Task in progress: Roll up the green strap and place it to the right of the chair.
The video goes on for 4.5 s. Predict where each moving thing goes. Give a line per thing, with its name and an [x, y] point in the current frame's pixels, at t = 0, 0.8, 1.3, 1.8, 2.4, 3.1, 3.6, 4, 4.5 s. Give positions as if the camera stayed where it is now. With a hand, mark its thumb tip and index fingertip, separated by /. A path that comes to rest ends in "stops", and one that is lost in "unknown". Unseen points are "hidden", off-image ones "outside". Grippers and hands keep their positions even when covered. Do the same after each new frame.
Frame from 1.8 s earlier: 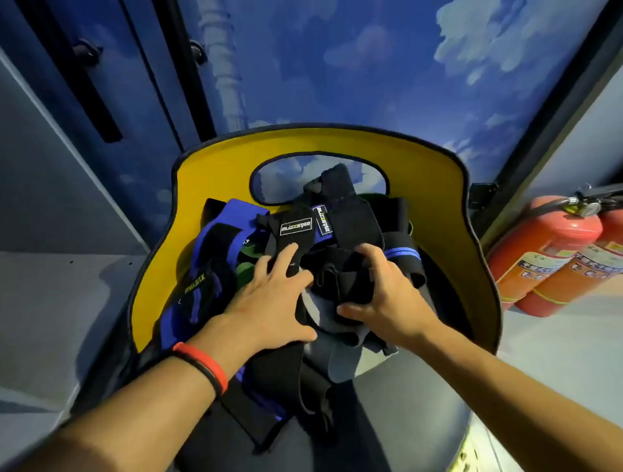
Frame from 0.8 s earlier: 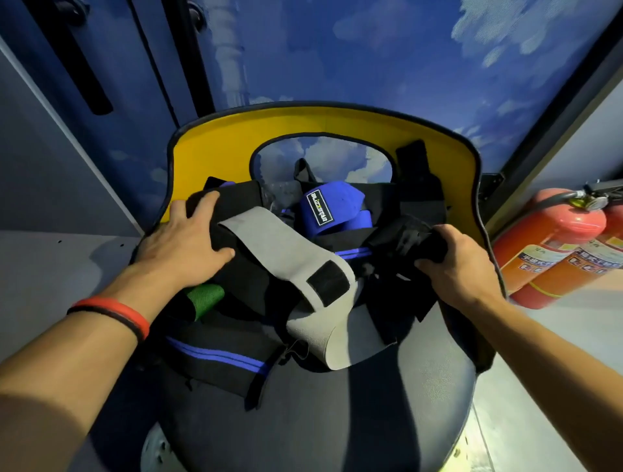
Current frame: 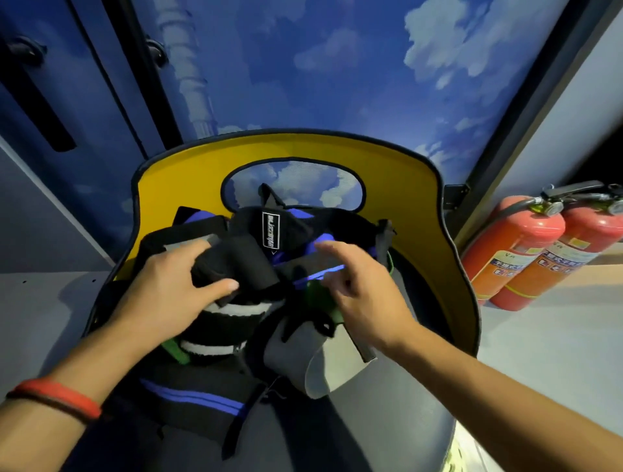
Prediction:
green XTEP wrist strap: [336, 302] [351, 279] [359, 298] [351, 328] [355, 325] [386, 336] [402, 347] [395, 366] [381, 368]
grey wrist strap: [200, 268] [200, 291] stops
light grey wrist strap: [321, 358] [321, 358] [321, 358] [321, 358] [321, 358] [321, 358] [339, 301] [331, 294] [324, 305]
blue strap with black label: [307, 238] [307, 238] [307, 238] [307, 238] [307, 238] [307, 238] [307, 238] [325, 206] [315, 216]
left hand: [236, 283]/[224, 265] [285, 305]/[304, 252] [312, 322]/[305, 299] [289, 294]/[275, 284] [343, 283]/[335, 278] [327, 318]/[338, 264] [316, 324]/[318, 306] [310, 314]/[319, 296] [309, 277]/[325, 236]
right hand: [332, 277]/[314, 249] [365, 305]/[338, 269] [350, 284]/[355, 277] [364, 381]/[332, 364] [353, 283]/[379, 274] [388, 264]/[399, 253] [401, 278]/[396, 266] [381, 332]/[378, 308] [355, 320]/[374, 335]

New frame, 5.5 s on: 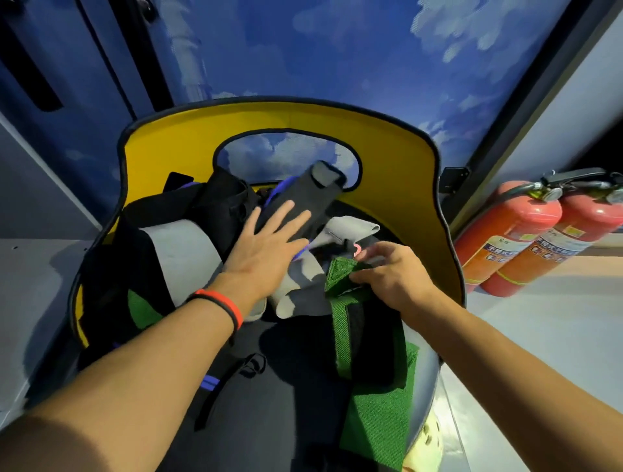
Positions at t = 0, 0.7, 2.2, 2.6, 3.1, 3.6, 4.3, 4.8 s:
green XTEP wrist strap: [372, 355] [369, 350] [301, 353] [311, 352] [320, 343] [335, 342] [340, 377] [378, 350]
green XTEP wrist strap: [142, 311] [142, 311] [143, 333] [144, 334] [206, 251] [267, 265] [263, 295] [292, 256]
blue strap with black label: [282, 190] [294, 196] stops
left hand: [278, 251]/[308, 233] [321, 259]/[320, 262] [124, 345]/[165, 301] [140, 301]/[175, 300] [206, 210]/[212, 219] [268, 258]/[263, 252] [258, 266]/[268, 252] [202, 255]/[204, 243]
right hand: [348, 277]/[357, 266] [336, 249]/[338, 248] [264, 284]/[277, 278] [266, 256]/[285, 267] [293, 237]/[321, 208] [307, 230]/[308, 239] [253, 298]/[269, 271] [347, 228]/[369, 234]

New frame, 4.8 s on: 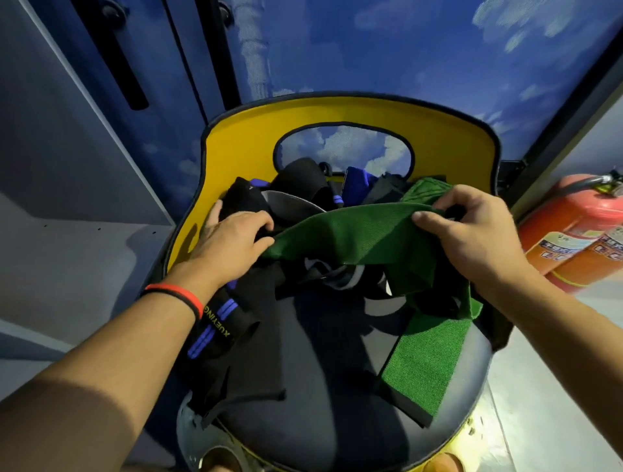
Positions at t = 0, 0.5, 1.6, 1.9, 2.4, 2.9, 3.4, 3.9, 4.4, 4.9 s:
green XTEP wrist strap: [438, 326] [443, 332] [436, 339] [443, 340] [435, 345] [421, 343] [436, 337] [443, 332] [441, 324] [434, 319]
green XTEP wrist strap: [360, 236] [361, 259] [349, 249] [373, 251] [376, 262] [350, 232] [378, 269] [388, 268] [386, 260] [373, 271]
black strap with blue stripes: [248, 341] [248, 341] [248, 341] [248, 341] [248, 341] [248, 341] [320, 380] [332, 367] [337, 371] [326, 371]
left hand: [270, 236]/[271, 226] [297, 230]/[293, 225] [286, 250]/[291, 235] [263, 193]/[298, 206] [329, 251]/[336, 203] [332, 238]/[323, 240] [324, 229]/[313, 239] [303, 214]/[299, 221] [347, 238]/[333, 238] [328, 256]/[343, 235]
right hand: [409, 213]/[431, 218] [404, 244]/[414, 232] [360, 212]/[372, 231] [375, 205]/[385, 228] [370, 217]/[359, 236] [327, 265]/[370, 235] [378, 211]/[385, 242] [403, 209]/[392, 228] [417, 196]/[386, 199] [382, 210]/[372, 213]

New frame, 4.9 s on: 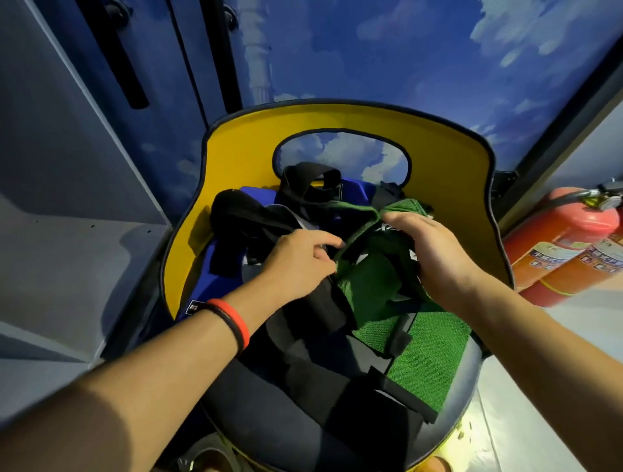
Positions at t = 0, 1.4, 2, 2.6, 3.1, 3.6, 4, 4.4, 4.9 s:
green XTEP wrist strap: [428, 326] [430, 336] [451, 336] [443, 343] [411, 336] [393, 382] [383, 439] [409, 382] outside
green XTEP wrist strap: [370, 277] [378, 305] [414, 291] [392, 317] [367, 347] [341, 418] [333, 447] [329, 411] [281, 378]
black strap with blue stripes: [321, 375] [323, 341] [289, 312] [242, 333] [236, 359] [230, 339] stops
left hand: [326, 261]/[341, 241] [336, 235]/[340, 207] [262, 207]/[265, 189] [274, 238]/[275, 219] [262, 236]/[270, 235] [307, 361]/[283, 308] [315, 356]/[305, 309] [333, 359]/[307, 278] [269, 321]/[237, 252]
right hand: [381, 218]/[371, 220] [355, 237]/[357, 254] [431, 218]/[438, 246] [389, 257]/[394, 272] [358, 283]/[360, 286] [353, 392]/[358, 370] [353, 442]/[355, 430] [413, 323]/[425, 290] [431, 432]/[372, 386]

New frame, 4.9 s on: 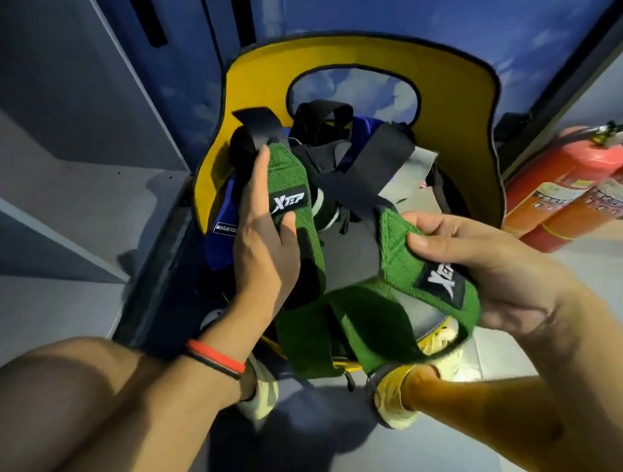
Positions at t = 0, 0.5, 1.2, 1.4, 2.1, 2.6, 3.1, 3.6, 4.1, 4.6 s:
green XTEP wrist strap: [414, 287] [358, 277] [345, 276] [343, 280] [320, 287] [354, 285] [363, 280] [370, 280] [390, 281] [383, 273]
green XTEP wrist strap: [297, 258] [324, 272] [334, 281] [331, 285] [303, 296] [342, 290] [351, 266] [365, 275] [378, 276] [369, 268]
left hand: [287, 216]/[262, 152] [326, 253]/[324, 185] [329, 227]/[323, 192] [327, 220]/[325, 188] [291, 223]/[291, 215] [343, 244]/[340, 230] [344, 220]/[340, 205] [361, 194]/[359, 185] [395, 178]/[368, 165] [380, 172]/[378, 170]
right hand: [405, 251]/[367, 243] [379, 210]/[363, 206] [355, 220]/[359, 194] [355, 218]/[355, 203] [325, 223]/[318, 218] [341, 220]/[341, 210] [357, 232]/[335, 226] [392, 199]/[369, 198] [409, 180]/[393, 187] [392, 190]/[388, 204]

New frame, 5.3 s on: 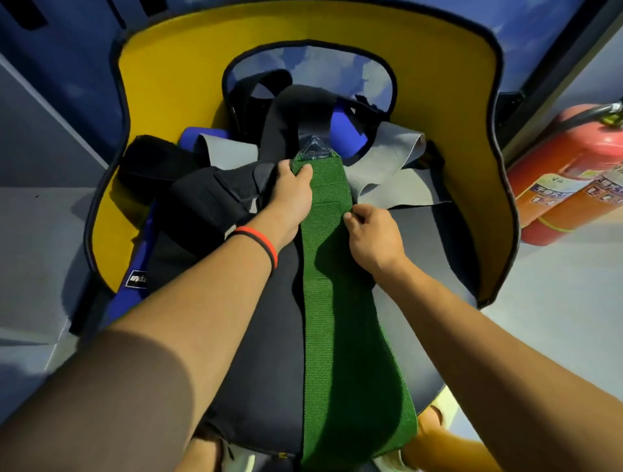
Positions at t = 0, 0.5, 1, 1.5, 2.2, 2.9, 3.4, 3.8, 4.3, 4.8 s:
green XTEP wrist strap: [350, 311] [351, 315] [354, 319] [337, 312] [338, 309] [327, 293] stops
green XTEP wrist strap: [333, 307] [335, 310] [342, 313] [321, 307] [320, 303] [312, 288] [313, 289] [325, 283] stops
left hand: [308, 165]/[292, 158] [301, 247]/[309, 223] [310, 264]/[311, 234] [290, 234]/[299, 194] [325, 172]/[312, 155] [315, 108]/[284, 110] [312, 299]/[300, 257] [314, 297]/[304, 255] [322, 304]/[317, 251] [317, 326]/[299, 294]
right hand: [348, 212]/[349, 230] [348, 216]/[349, 215] [358, 273]/[365, 272] [336, 231]/[343, 228] [348, 273]/[344, 256] [335, 248]/[331, 230] [341, 281]/[353, 284] [349, 284]/[355, 288] [347, 305]/[344, 277] [342, 337]/[346, 307]

